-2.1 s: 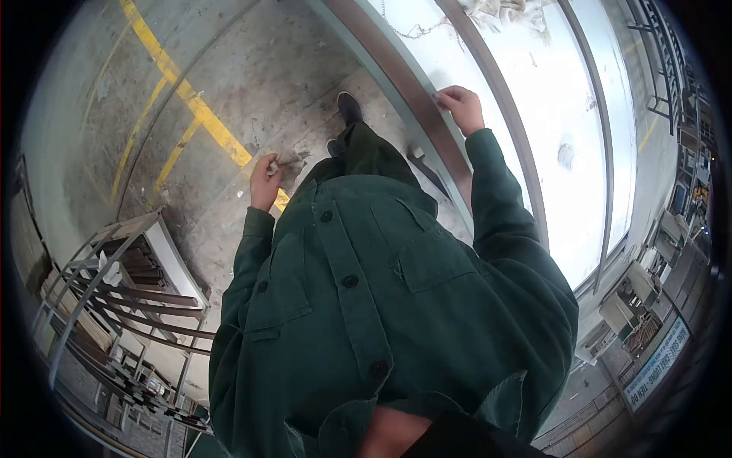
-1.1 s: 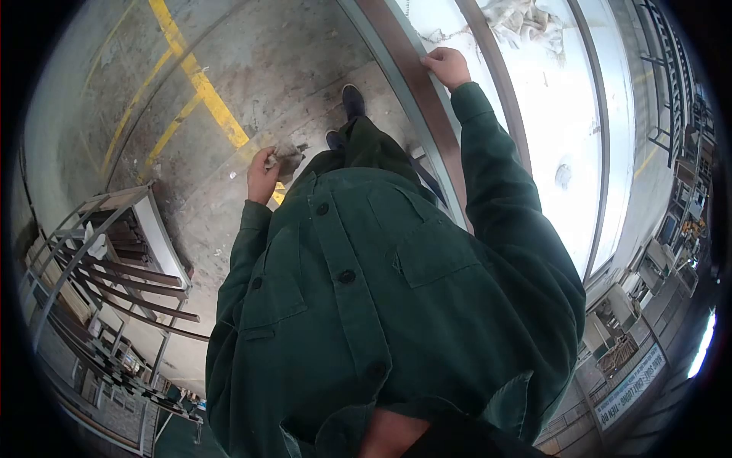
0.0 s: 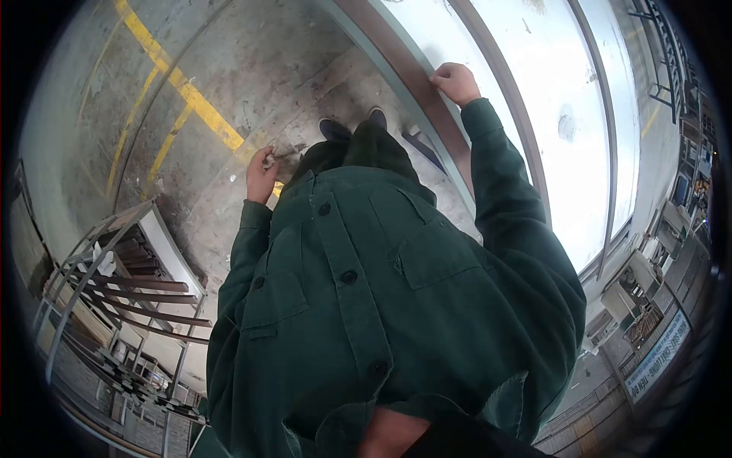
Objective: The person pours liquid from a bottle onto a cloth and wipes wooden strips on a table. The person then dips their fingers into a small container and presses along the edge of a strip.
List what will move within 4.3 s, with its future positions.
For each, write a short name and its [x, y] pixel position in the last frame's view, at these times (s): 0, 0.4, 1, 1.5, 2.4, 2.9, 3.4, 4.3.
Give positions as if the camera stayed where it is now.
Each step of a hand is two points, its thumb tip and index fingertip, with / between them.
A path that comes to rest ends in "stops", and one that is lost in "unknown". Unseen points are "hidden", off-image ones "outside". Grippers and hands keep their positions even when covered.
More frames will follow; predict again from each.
small beige cloth: [282, 158] [306, 161] [345, 174] [363, 32] outside [203, 34] [167, 40] [179, 19]
left hand: [277, 163]/[271, 148] [301, 166]/[296, 151] [340, 175]/[337, 159] [351, 42]/[345, 25] outside [201, 31]/[194, 30] [163, 39]/[160, 41] [173, 19]/[169, 21]
right hand: [432, 80]/[436, 78] [445, 103]/[447, 102] [466, 152]/[468, 150] [486, 187]/[485, 187] [452, 78]/[452, 79] outside unknown

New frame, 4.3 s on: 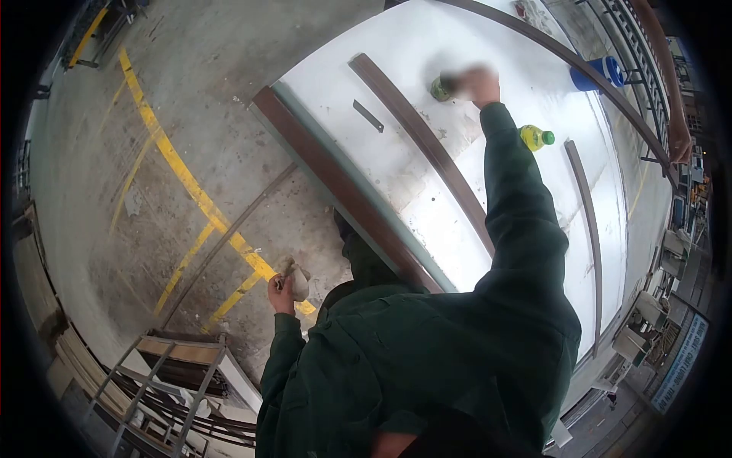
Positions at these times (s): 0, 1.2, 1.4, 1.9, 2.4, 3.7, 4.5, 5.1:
small beige cloth: [296, 279] [296, 280] [297, 279] [304, 300] [328, 359] [397, 379] [411, 387] [411, 388]
small putty scraper blade: hidden hidden hidden [404, 224] [372, 334] hidden hidden hidden
left hand: [288, 278]/[282, 275] [288, 277]/[283, 273] [289, 275]/[284, 271] [298, 301]/[293, 297] [324, 357]/[318, 354] [395, 380]/[387, 378] [408, 388]/[401, 386] [408, 390]/[401, 387]
right hand: [459, 81]/[458, 78] [456, 80]/[454, 78] [462, 86]/[462, 85] [412, 234]/[404, 223] [376, 337]/[372, 330] [494, 343]/[491, 341] [490, 338]/[489, 334] [494, 342]/[494, 339]

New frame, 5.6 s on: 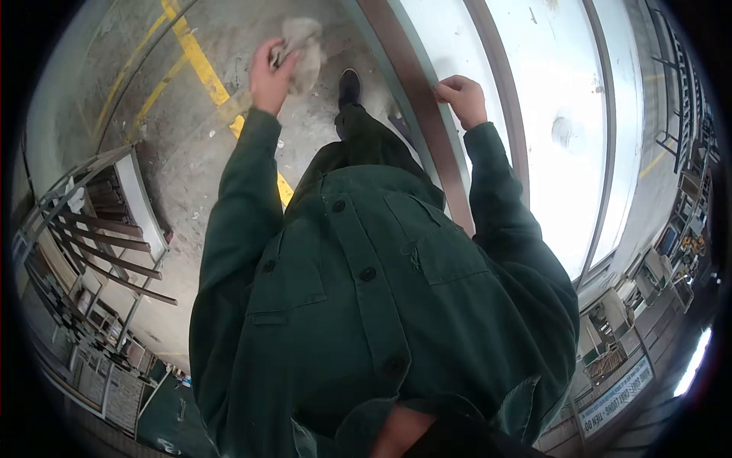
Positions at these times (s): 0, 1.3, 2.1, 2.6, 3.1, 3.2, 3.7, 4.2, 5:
small beige cloth: [302, 53] [282, 183] [286, 184] [294, 186] [314, 200] [318, 204] [332, 233] [341, 240] [339, 233]
left hand: [296, 55]/[284, 43] [274, 179]/[271, 172] [280, 179]/[276, 173] [288, 181]/[284, 174] [308, 194]/[304, 188] [312, 200]/[308, 192] [327, 229]/[321, 222] [336, 237]/[330, 229] [334, 231]/[328, 223]
right hand: [439, 88]/[439, 89] [425, 62]/[426, 61] [437, 92]/[439, 90] [448, 121]/[449, 119] [458, 149]/[458, 146] [459, 154]/[459, 151] [466, 183]/[466, 179] [472, 207]/[472, 203] [468, 187]/[467, 184]

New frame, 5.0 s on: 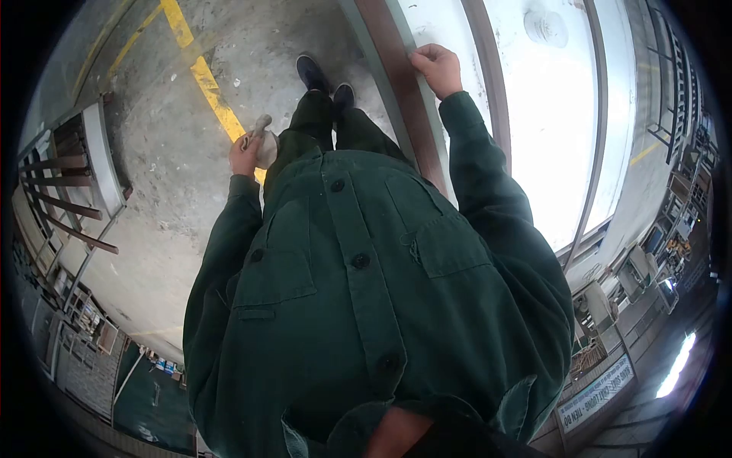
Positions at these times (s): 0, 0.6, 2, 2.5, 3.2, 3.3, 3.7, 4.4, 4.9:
small beige cloth: [264, 143] [258, 136] [260, 139] [265, 149] [269, 163] [270, 170] [279, 200] [281, 153] [303, 45]
left hand: [257, 138]/[253, 132] [250, 130]/[248, 125] [252, 134]/[249, 129] [257, 144]/[254, 138] [262, 157]/[259, 151] [262, 164]/[260, 158] [271, 196]/[268, 189] [274, 148]/[270, 139] [296, 37]/[288, 25]
right hand: [413, 57]/[414, 57] outside [405, 38]/[407, 40] [414, 64]/[415, 66] [429, 108]/[430, 109] [430, 113]/[433, 114] [432, 119]/[434, 119] [423, 100]/[428, 97] [446, 146]/[446, 148]

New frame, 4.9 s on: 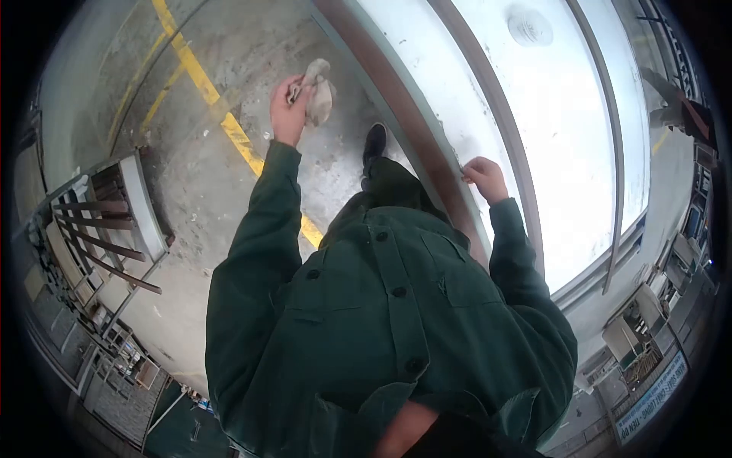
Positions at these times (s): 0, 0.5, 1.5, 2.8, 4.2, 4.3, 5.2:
small beige cloth: [317, 94] [348, 20] [279, 9] outside outside [185, 2] [188, 133]
small putty scraper blade: [462, 171] [464, 173] outside hidden hidden hidden [449, 62]
left hand: [309, 88]/[300, 78] [349, 17]/[347, 12] [278, 8]/outside outside outside [180, 0]/[179, 1] [182, 125]/[182, 125]
right hand: [465, 169]/[465, 171] [469, 169]/[469, 170] outside unknown

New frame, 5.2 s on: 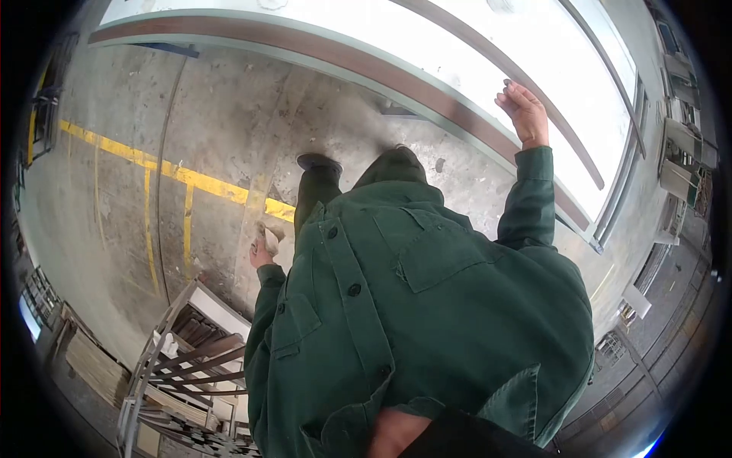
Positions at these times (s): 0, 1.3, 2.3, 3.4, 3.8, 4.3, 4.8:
small beige cloth: [269, 239] [379, 258] [388, 257] [435, 291] [440, 286] [466, 277] [477, 274]
small putty scraper blade: [508, 84] [524, 144] [534, 154] [558, 180] [570, 195] [583, 214] [591, 224]
left hand: [259, 236]/[256, 236] [370, 255]/[363, 253] [382, 255]/[374, 254] [431, 291]/[423, 290] [437, 285]/[429, 284] [465, 276]/[455, 274] [477, 272]/[469, 270]
right hand: [512, 87]/[507, 85] [523, 147]/[521, 144] [532, 157]/[530, 153] [557, 183]/[556, 178] [570, 199]/[568, 194] [584, 217]/[582, 213] [591, 226]/[590, 223]

